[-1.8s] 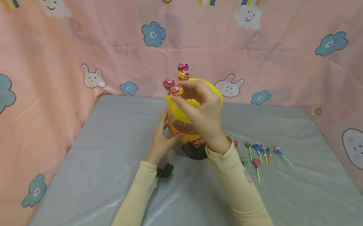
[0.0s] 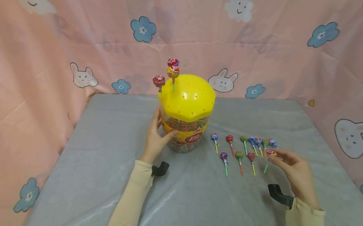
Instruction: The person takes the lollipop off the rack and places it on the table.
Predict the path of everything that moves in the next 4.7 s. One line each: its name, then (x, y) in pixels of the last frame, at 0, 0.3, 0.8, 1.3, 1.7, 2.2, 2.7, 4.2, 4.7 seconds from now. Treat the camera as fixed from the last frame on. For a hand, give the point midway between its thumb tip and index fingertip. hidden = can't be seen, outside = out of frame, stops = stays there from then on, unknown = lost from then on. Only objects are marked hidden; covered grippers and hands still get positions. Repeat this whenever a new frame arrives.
orange-yellow lollipop with green stick: (271, 156) (266, 158) (261, 160) stops
orange-yellow lollipop with green stick: (174, 73) (174, 73) (174, 73) (174, 73) (174, 73) (174, 73) (174, 73) (175, 71) (185, 66)
right hand: (272, 152) (268, 156) (264, 157) (265, 157) (266, 154) (255, 139) (226, 106) (179, 71) (190, 66)

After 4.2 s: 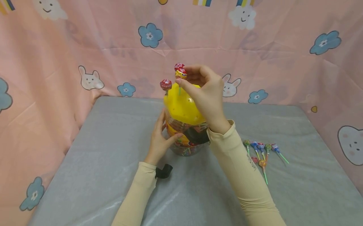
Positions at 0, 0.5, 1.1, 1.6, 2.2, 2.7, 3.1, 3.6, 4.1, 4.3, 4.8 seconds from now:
orange-yellow lollipop with green stick: (181, 75) (191, 71) (253, 98) (280, 128) (280, 160) (272, 165) stops
right hand: (185, 75) (196, 71) (258, 97) (284, 127) (280, 156) (275, 161) (275, 160) (270, 141) (237, 106) (217, 90) (189, 69)

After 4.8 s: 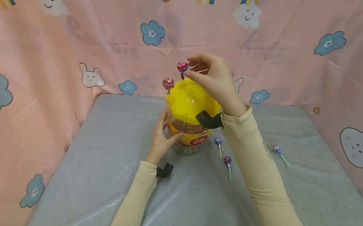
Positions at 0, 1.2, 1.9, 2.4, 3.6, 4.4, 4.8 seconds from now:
purple-red lollipop with yellow stick: (183, 68) (184, 67) (191, 61) (207, 62) (290, 120) (295, 158) (285, 164)
right hand: (192, 68) (186, 67) (194, 61) (209, 61) (290, 118) (292, 155) (284, 162)

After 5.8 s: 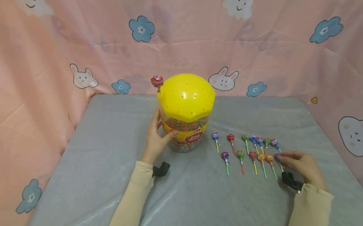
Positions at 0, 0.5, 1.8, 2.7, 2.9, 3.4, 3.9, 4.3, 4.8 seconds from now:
dark red lollipop with yellow stick: (157, 82) (157, 82) (157, 82) (157, 82) (158, 81) (160, 79) (198, 81) (223, 117) (209, 152)
right hand: (282, 156) (284, 149) (184, 83) (161, 84) (161, 85) (164, 82) (202, 84) (227, 118) (227, 153)

